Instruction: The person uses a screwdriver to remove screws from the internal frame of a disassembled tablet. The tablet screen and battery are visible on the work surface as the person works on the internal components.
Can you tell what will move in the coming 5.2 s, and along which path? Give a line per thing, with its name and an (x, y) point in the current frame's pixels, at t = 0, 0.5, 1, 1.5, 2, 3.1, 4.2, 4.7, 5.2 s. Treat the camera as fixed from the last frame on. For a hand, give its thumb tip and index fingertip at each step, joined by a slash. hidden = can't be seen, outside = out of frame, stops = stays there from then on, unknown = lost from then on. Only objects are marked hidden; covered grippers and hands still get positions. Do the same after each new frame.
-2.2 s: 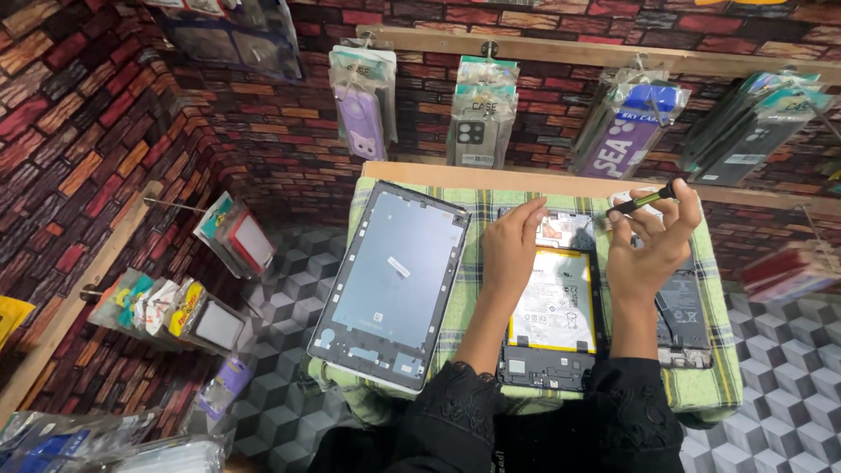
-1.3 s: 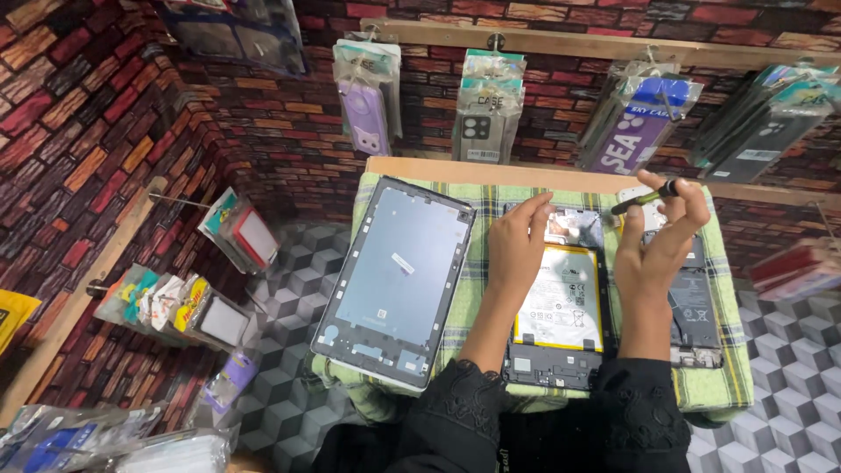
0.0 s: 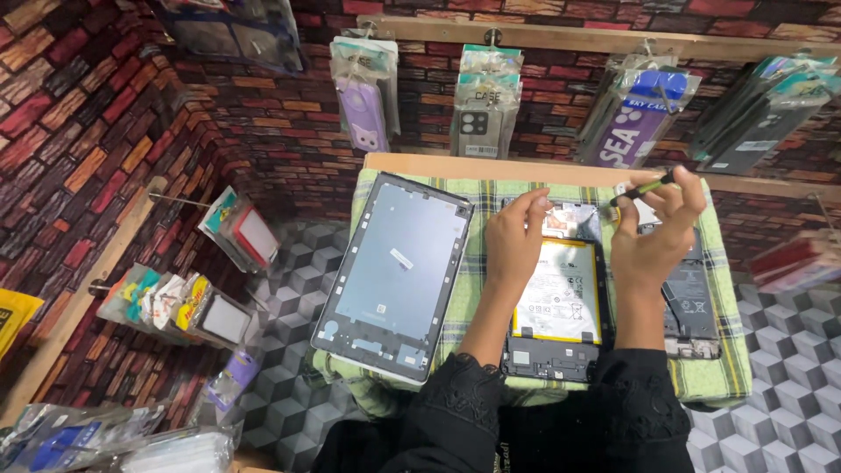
black and green precision screwdriver: (637, 192) (642, 194) (653, 196) (650, 209) (646, 223) (607, 220) stops
left hand: (541, 198)/(546, 188) (540, 197)/(544, 190) (540, 198)/(545, 191) (526, 196)/(536, 188) (518, 195)/(529, 190) (516, 216)/(510, 198) (516, 214)/(515, 199) (516, 215)/(514, 197) (515, 215)/(500, 186)
right hand: (622, 194)/(681, 170) (610, 200)/(680, 179) (629, 197)/(704, 183) (626, 211)/(697, 200) (630, 225)/(699, 217) (597, 224)/(646, 206) (599, 224)/(648, 209) (598, 225)/(650, 210) (599, 224)/(655, 211)

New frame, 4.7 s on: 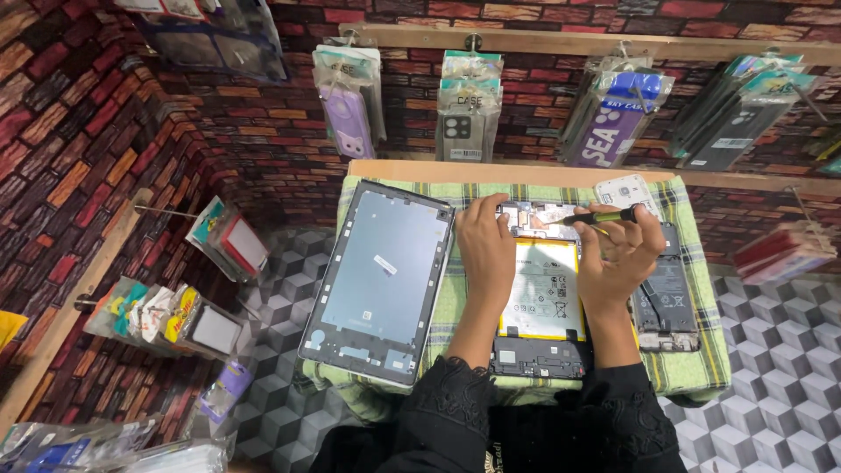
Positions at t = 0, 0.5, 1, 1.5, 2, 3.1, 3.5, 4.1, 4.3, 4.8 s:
left hand: (504, 217)/(503, 198) (503, 216)/(488, 188) (497, 221)/(493, 191) (544, 230)/(547, 209) (542, 222)/(538, 221) (524, 211)/(522, 206) (517, 211)/(521, 203) (515, 207)/(509, 186) (506, 224)/(497, 205) (517, 233)/(514, 208)
right hand: (585, 223)/(634, 208) (585, 223)/(639, 208) (587, 223)/(636, 213) (599, 224)/(651, 214) (600, 226)/(660, 216) (580, 228)/(621, 206) (582, 225)/(617, 197) (573, 226)/(612, 205) (580, 224)/(626, 210) (576, 221)/(641, 206)

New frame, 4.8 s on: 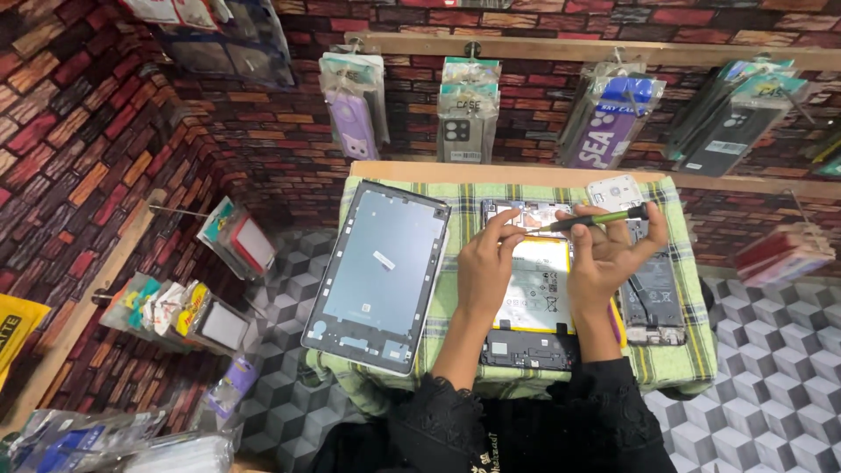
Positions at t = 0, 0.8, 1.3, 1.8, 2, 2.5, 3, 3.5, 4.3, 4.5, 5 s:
black and green precision screwdriver: (587, 221) (595, 223) (602, 224) (620, 220) (616, 216) (633, 213) (628, 207) (617, 189) (631, 184) (621, 181) (624, 179)
left hand: (519, 235)/(516, 211) (520, 230)/(520, 211) (524, 230)/(530, 209) (498, 221)/(493, 193) (492, 221)/(494, 198) (496, 222)/(501, 208) (505, 224)/(506, 209) (524, 226)/(521, 213) (529, 240)/(527, 222) (528, 240)/(524, 221) (523, 242)/(520, 222)
right hand: (577, 224)/(641, 209) (584, 225)/(653, 214) (592, 226)/(666, 216) (610, 221)/(678, 220) (606, 221)/(661, 213) (629, 218)/(672, 216) (626, 212)/(665, 203) (615, 197)/(647, 169) (617, 182)/(671, 151) (622, 189)/(656, 152) (606, 185)/(660, 153)

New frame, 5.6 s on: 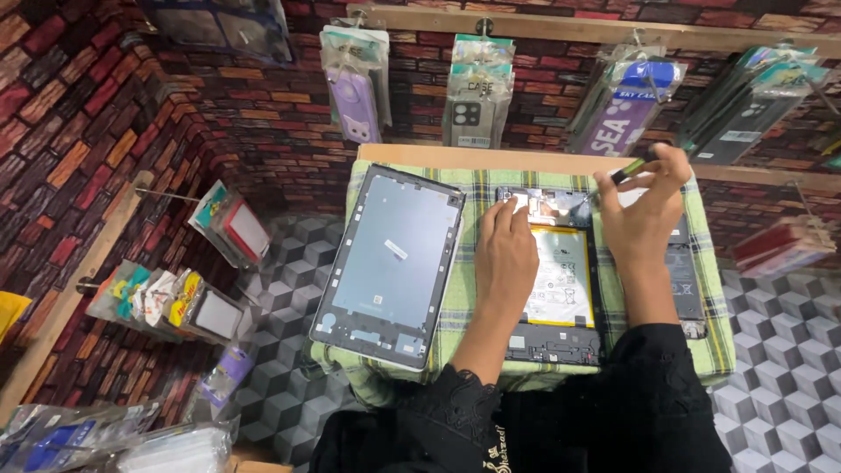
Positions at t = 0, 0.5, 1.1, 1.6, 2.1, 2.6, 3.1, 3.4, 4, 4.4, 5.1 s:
black and green precision screwdriver: (626, 172) (630, 167) (610, 177) (624, 176) (639, 185) (613, 197) (621, 194) (626, 193) stops
left hand: (525, 229)/(521, 209) (527, 226)/(521, 209) (576, 258)/(564, 217) (581, 259)/(571, 216) (543, 228)/(525, 192) (514, 230)/(508, 204) (518, 225)/(512, 201) (517, 237)/(513, 197) (413, 328)/(411, 313) (408, 320)/(405, 312) (419, 311)/(415, 304)
right hand: (604, 177)/(661, 148) (617, 178)/(668, 145) (616, 177)/(649, 152) (603, 177)/(665, 149) (610, 181)/(677, 175) (584, 199)/(663, 182) (593, 190)/(675, 182) (603, 187)/(686, 183) (608, 199)/(690, 195) (607, 198)/(689, 194) (604, 197)/(685, 190)

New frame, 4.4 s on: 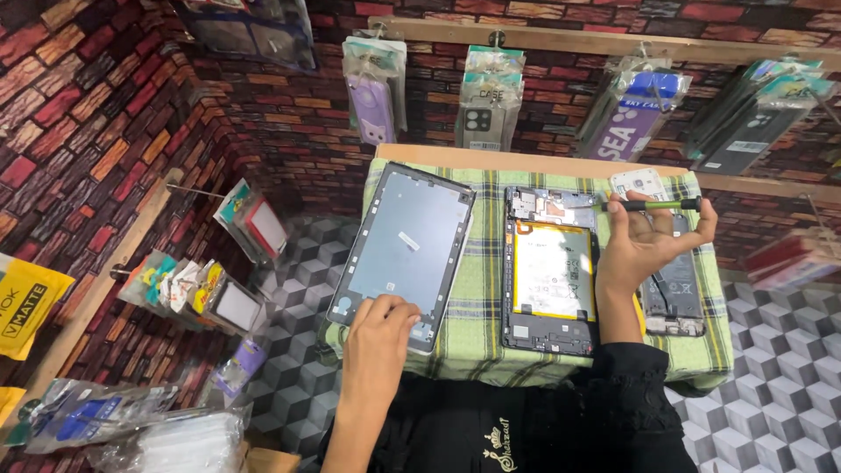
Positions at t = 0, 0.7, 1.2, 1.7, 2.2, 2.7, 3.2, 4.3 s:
black and green precision screwdriver: (641, 205) (640, 204) (633, 209) (611, 214) (613, 215) (607, 186) (581, 180) (571, 177)
left hand: (416, 319)/(414, 311) (427, 311)/(423, 304) (548, 223)/(537, 221) (541, 222)/(530, 208) (538, 218)/(531, 200) (519, 229)/(524, 207) (533, 229)/(529, 206) (531, 236)/(531, 210)
right hand: (617, 207)/(699, 204) (614, 205)/(694, 201) (609, 205)/(694, 202) (582, 217)/(660, 205) (588, 218)/(667, 205) (579, 194)/(653, 174) (563, 188)/(616, 161) (571, 189)/(601, 156)

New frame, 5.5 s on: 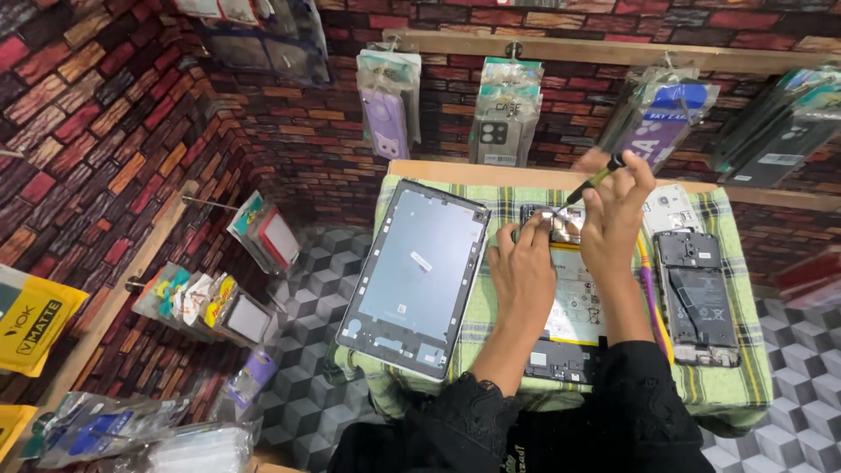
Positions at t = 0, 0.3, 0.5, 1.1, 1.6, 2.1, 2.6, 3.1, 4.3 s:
black and green precision screwdriver: (587, 185) (582, 184) (578, 189) (606, 199) (596, 192) (597, 193) (605, 193) (609, 195) (638, 209)
left hand: (541, 256)/(543, 226) (541, 259)/(539, 226) (541, 254)/(539, 224) (548, 253)/(550, 227) (438, 326)/(443, 317) (447, 324)/(439, 317) (442, 317)/(435, 311) (477, 308)/(469, 292) (556, 217)/(545, 211)
right hand: (588, 186)/(628, 158) (577, 198)/(610, 167) (564, 195)/(602, 168) (579, 196)/(640, 182) (584, 204)/(627, 177) (577, 198)/(629, 172) (578, 195)/(636, 175) (585, 197)/(648, 176) (617, 206)/(706, 205)

